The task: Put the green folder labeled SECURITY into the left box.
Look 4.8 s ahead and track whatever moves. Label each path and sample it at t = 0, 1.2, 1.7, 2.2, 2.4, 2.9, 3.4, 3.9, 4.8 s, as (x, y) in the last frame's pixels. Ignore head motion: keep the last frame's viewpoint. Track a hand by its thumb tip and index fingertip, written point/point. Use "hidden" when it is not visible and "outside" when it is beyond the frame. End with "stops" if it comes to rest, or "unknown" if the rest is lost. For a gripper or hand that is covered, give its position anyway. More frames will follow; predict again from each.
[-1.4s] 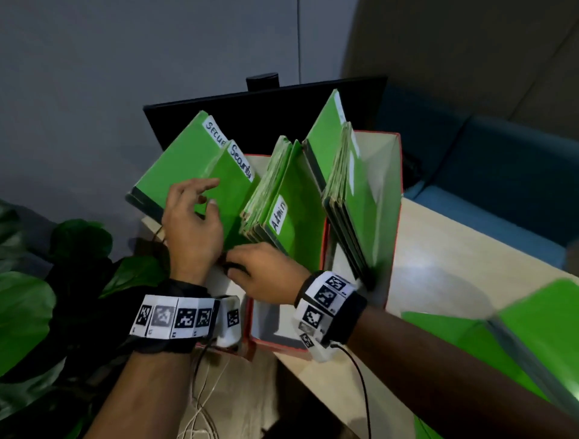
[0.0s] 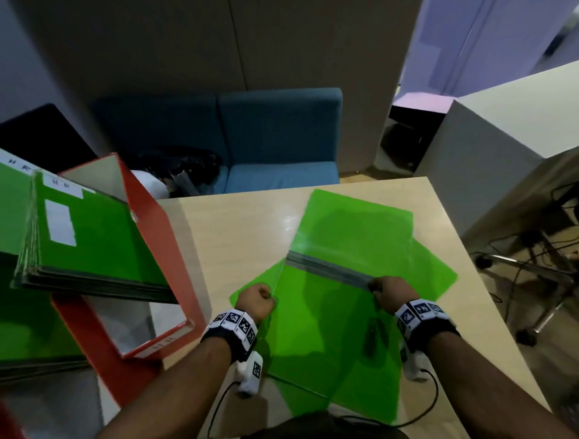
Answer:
green folder with red SECURITY label: (337, 285) (273, 228) (294, 205) (322, 200) (328, 174) (318, 136) (249, 171) (315, 184) (174, 167)
left hand: (273, 298)/(271, 292) (279, 213)/(297, 214) (258, 207)/(248, 195) (220, 215)/(178, 194) (232, 232)/(198, 210) (250, 221)/(220, 217) (273, 208)/(267, 210) (239, 243)/(257, 218) (129, 183)/(66, 175)
right hand: (378, 292)/(369, 289) (325, 200)/(308, 198) (321, 230)/(318, 177) (349, 207)/(378, 175) (364, 205)/(400, 179) (352, 198)/(374, 191) (306, 232)/(307, 215) (409, 143)/(345, 147) (276, 193)/(277, 177)

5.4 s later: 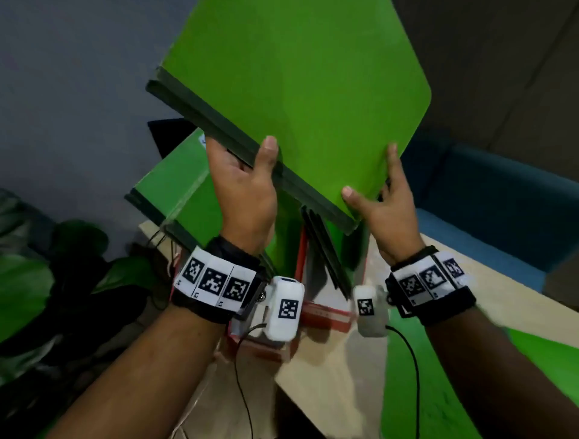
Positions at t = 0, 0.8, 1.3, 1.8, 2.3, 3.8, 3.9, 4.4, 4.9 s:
green folder with red SECURITY label: (294, 95) (142, 142) (194, 196) (217, 205) (225, 202) hidden hidden hidden hidden
speckled green folder with red SECURITY label: (443, 389) (443, 389) (443, 389) (443, 389) (443, 389) (533, 418) (533, 418) (534, 415) (498, 370)
left hand: (274, 143)/(237, 122) (88, 163)/(62, 159) (140, 210)/(98, 188) (173, 225)/(171, 209) (210, 193)/(211, 170) (411, 331)/(410, 323) (415, 332)/(413, 324) (432, 360)/(423, 344) (498, 350)/(464, 340)
right hand: (339, 185)/(389, 143) (151, 193)/(174, 162) (178, 237)/(198, 215) (208, 263)/(192, 220) (234, 266)/(228, 238) outside/(553, 423) outside/(545, 421) outside/(560, 391) (498, 398)/(529, 351)

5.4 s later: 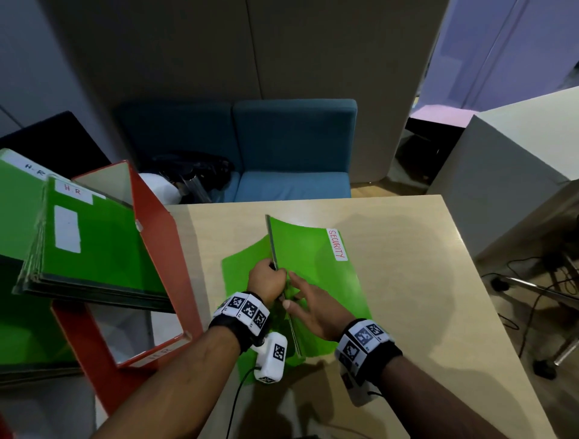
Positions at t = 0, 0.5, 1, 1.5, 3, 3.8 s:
speckled green folder with red SECURITY label: (303, 276) (280, 266) (193, 211) outside outside outside
left hand: (282, 270)/(284, 272) (267, 242)/(265, 235) (197, 261)/(177, 201) outside outside outside
right hand: (284, 303)/(288, 271) (282, 258)/(283, 240) (218, 243)/(229, 205) outside outside outside

